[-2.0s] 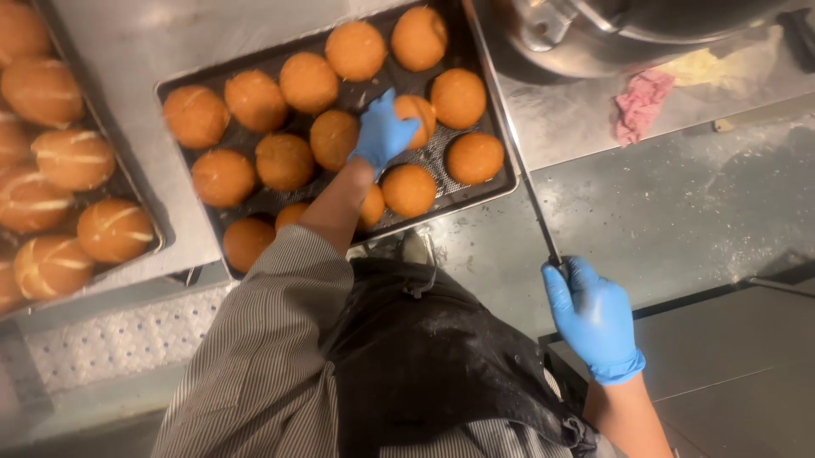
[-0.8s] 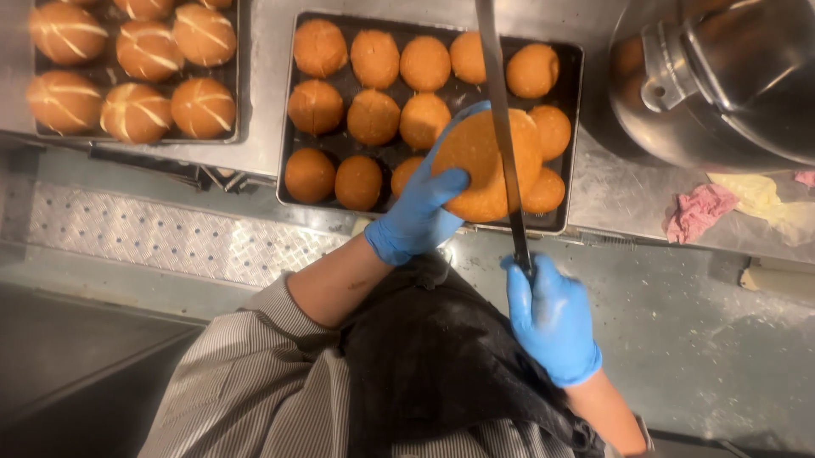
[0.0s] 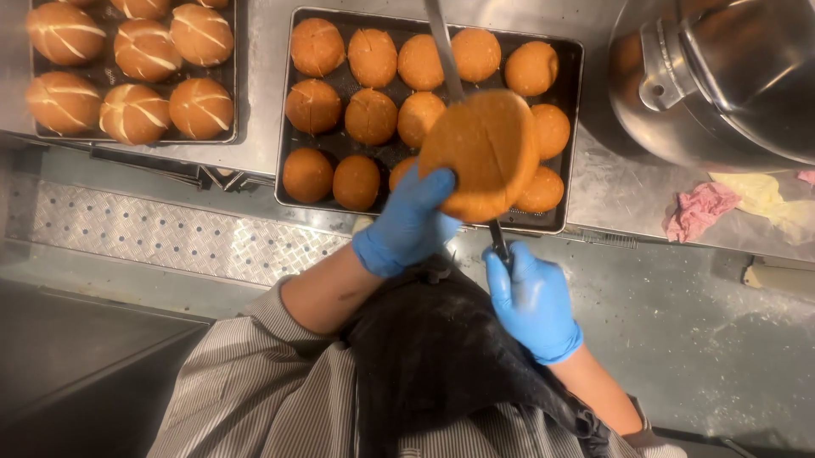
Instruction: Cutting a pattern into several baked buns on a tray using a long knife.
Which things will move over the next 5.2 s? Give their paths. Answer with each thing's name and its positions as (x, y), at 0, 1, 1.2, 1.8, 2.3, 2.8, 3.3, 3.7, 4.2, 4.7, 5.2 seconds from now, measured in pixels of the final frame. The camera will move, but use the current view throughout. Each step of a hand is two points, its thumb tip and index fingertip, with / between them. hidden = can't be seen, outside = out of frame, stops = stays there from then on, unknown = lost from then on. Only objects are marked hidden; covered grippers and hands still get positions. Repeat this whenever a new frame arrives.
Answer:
long serrated knife: (458, 108) (465, 135) (470, 135) (443, 145) (445, 150) (438, 175) (477, 140) (472, 137) (462, 113) (469, 122) (502, 140)
round baked bun: (479, 155) (454, 169) (463, 181) (452, 168) (464, 186) (457, 202) (456, 167) (462, 154) (480, 176) (479, 154) (461, 119)
left hand: (454, 180)/(474, 139) (399, 148)/(461, 125) (411, 168)/(460, 128) (403, 156)/(461, 129) (418, 195)/(446, 159) (398, 155)/(470, 151) (393, 152)/(458, 107) (406, 148)/(477, 118) (420, 158)/(495, 135) (433, 147)/(468, 113) (446, 106)/(443, 90)
right hand: (491, 261)/(504, 265) (513, 292)/(514, 287) (504, 289)/(509, 287) (499, 298)/(505, 292) (495, 280)/(505, 280) (511, 281)/(525, 274) (505, 295)/(504, 287) (497, 296)/(502, 289) (491, 296)/(498, 292) (498, 269)/(507, 266) (530, 253)/(539, 253)

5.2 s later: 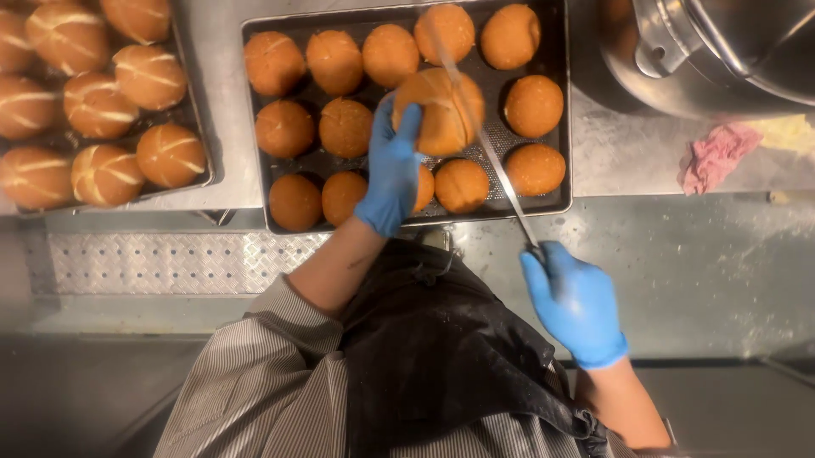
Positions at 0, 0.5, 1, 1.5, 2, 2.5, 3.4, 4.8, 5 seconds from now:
long serrated knife: (481, 137) (621, 161) (613, 192) (598, 152) (441, 141) (421, 158) (416, 161) (431, 163) (416, 161)
round baked bun: (438, 112) (449, 96) stops
round baked bun: (534, 106) (534, 106) (544, 115) (512, 99) (404, 177) (402, 200) (428, 230) (434, 211) (423, 218)
left hand: (416, 109)/(412, 88) (520, 96)/(532, 70) (560, 100)/(532, 92) (466, 69)/(521, 69) (336, 176)/(422, 127) (346, 206)/(406, 159) (419, 274)/(407, 174) (371, 202)/(431, 165) (361, 204)/(432, 169)
right hand: (527, 257)/(538, 254) (604, 285)/(603, 290) (595, 303)/(597, 312) (587, 299)/(579, 292) (500, 294)/(494, 277) (477, 302)/(475, 288) (490, 303)/(488, 297) (486, 300)/(493, 293) (487, 317)/(494, 309)

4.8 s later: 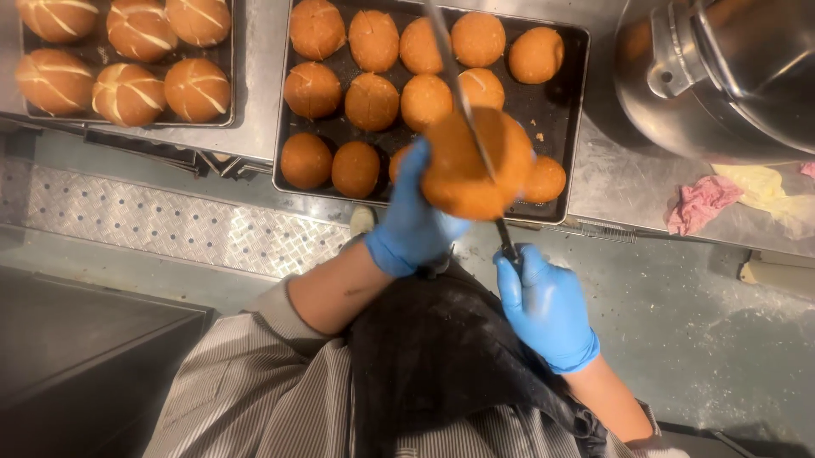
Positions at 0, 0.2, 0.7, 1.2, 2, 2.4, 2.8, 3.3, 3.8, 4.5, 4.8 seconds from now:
long serrated knife: (471, 127) (455, 125) (456, 121) (520, 135) (493, 113) (482, 104) (491, 105) (632, 142) (576, 127) (446, 142) (453, 110)
round baked bun: (475, 163) (467, 163) (473, 169) (449, 152) (488, 171) (494, 161) (501, 130) (532, 116) (512, 77) stops
round baked bun: (304, 160) (304, 160) (304, 160) (304, 160) (304, 160) (304, 160) (304, 160) (304, 160) (304, 160) (326, 172) (296, 101)
left hand: (418, 142)/(474, 124) (411, 139)/(479, 124) (409, 160)/(459, 126) (389, 135)/(453, 93) (440, 158)/(488, 124) (442, 141)/(495, 109) (468, 138)/(471, 86) (528, 108)/(521, 98) (446, 166)/(448, 140) (331, 184)/(315, 152) (234, 78)/(295, 78)
right hand: (501, 267)/(508, 261) (498, 286)/(506, 279) (518, 276)/(519, 274) (532, 292)/(525, 279) (504, 282)/(506, 274) (498, 270)/(507, 264) (512, 252)/(522, 247) (601, 255)/(601, 253) (575, 257)/(573, 256) (482, 240)/(493, 241) (458, 240)/(456, 234)

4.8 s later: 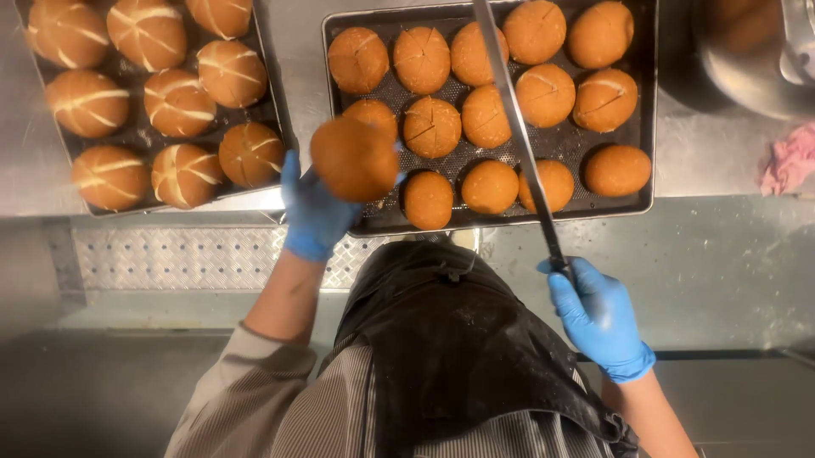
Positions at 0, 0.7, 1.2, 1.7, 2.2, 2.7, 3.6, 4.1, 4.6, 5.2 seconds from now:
long serrated knife: (522, 140) (488, 115) (450, 97) (455, 111) (442, 157) (447, 130) (435, 120) (450, 188) (461, 123) (463, 117)
round baked bun: (354, 159) (462, 138) (461, 148) (465, 156) (419, 167) (436, 166) (445, 176) (420, 165) (427, 153) (454, 167)
left hand: (297, 157)/(347, 134) (412, 136)/(487, 98) (420, 154)/(488, 116) (448, 201)/(442, 117) (371, 130)/(449, 125) (387, 141)/(435, 103) (394, 153)/(456, 119) (377, 132)/(454, 119) (388, 153)/(443, 98) (409, 160)/(455, 107)
right hand: (552, 279)/(545, 269) (499, 268)/(502, 257) (488, 269)/(497, 263) (499, 268)/(502, 262) (501, 280)/(509, 270) (494, 275)/(504, 267) (489, 273)/(501, 270) (524, 282)/(538, 270) (497, 282)/(504, 276) (492, 265)/(505, 264)

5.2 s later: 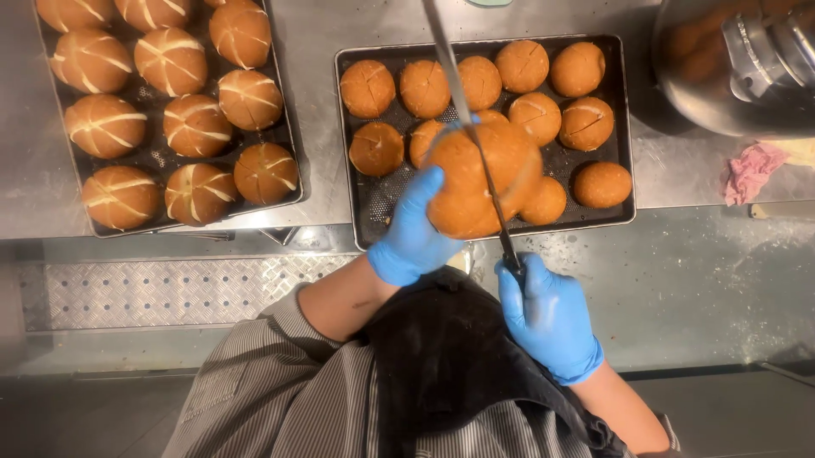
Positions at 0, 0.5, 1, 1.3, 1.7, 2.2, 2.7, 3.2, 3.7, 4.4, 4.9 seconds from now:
long serrated knife: (474, 137) (442, 145) (444, 152) (465, 219) (543, 167) (552, 149) (587, 165) (647, 177) (628, 155) stops
round baked bun: (481, 178) (451, 170) (453, 177) (339, 137) (394, 209) (368, 212) stops
mint green dough scraper: (489, 3) (489, 3) (489, 3) (489, 3) (489, 3) (489, 3) (489, 3) (489, 3) (489, 3) outside (436, 143)
left hand: (433, 174)/(469, 127) (391, 155)/(453, 111) (423, 189)/(421, 142) (317, 142)/(310, 121) (391, 195)/(390, 174) (445, 211)/(423, 175) (442, 233)/(421, 205) (451, 261)/(441, 224) (358, 242)/(328, 241) (344, 246)/(351, 246) (426, 241)/(432, 228)
right hand: (502, 275)/(514, 274) (489, 289)/(498, 284) (494, 294)/(497, 302) (527, 302)/(532, 289) (573, 285)/(568, 280) (578, 285)/(573, 280) (624, 300)/(619, 299) (683, 241)/(692, 234) (589, 127)/(599, 113) outside (463, 148)/(456, 137)

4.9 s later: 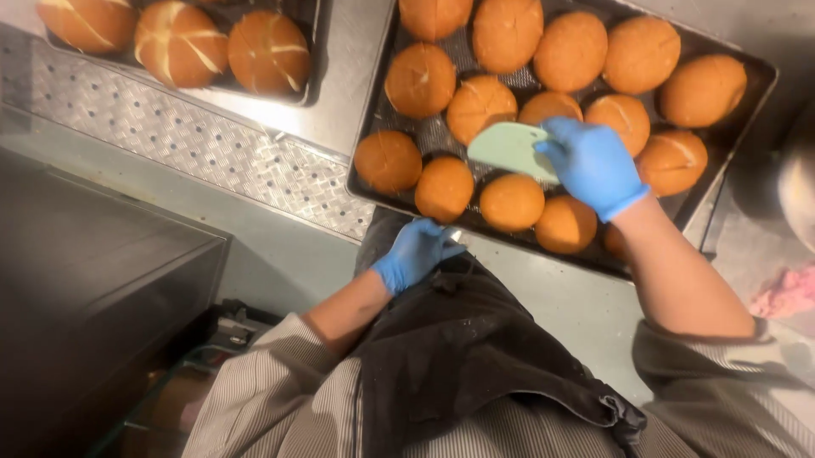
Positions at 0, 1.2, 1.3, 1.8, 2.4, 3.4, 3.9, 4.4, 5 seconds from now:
long serrated knife: (713, 219) (713, 219) (713, 219) (750, 236) (710, 289) (575, 295) (566, 272) (571, 297) (594, 317)
round baked bun: (443, 188) (446, 190) (449, 188) (463, 177) (471, 250) (598, 410) (607, 439) (609, 451) (582, 404)
mint green dough scraper: (513, 149) (481, 185) (507, 169) (671, 186) stops
left hand: (439, 230)/(452, 218) (427, 198)/(427, 192) (427, 206)/(402, 196) (445, 175)/(440, 166) (431, 244)/(477, 210) (573, 445)/(623, 330) (577, 447)/(624, 347) outside/(586, 353) (528, 389)/(600, 326)
right hand: (538, 155)/(536, 137) (494, 189)/(499, 178) (535, 179)/(545, 169) (713, 251)/(729, 260) (650, 365)/(656, 360) (585, 448)/(599, 444) (570, 435)/(580, 430) (589, 442)/(588, 439) outside

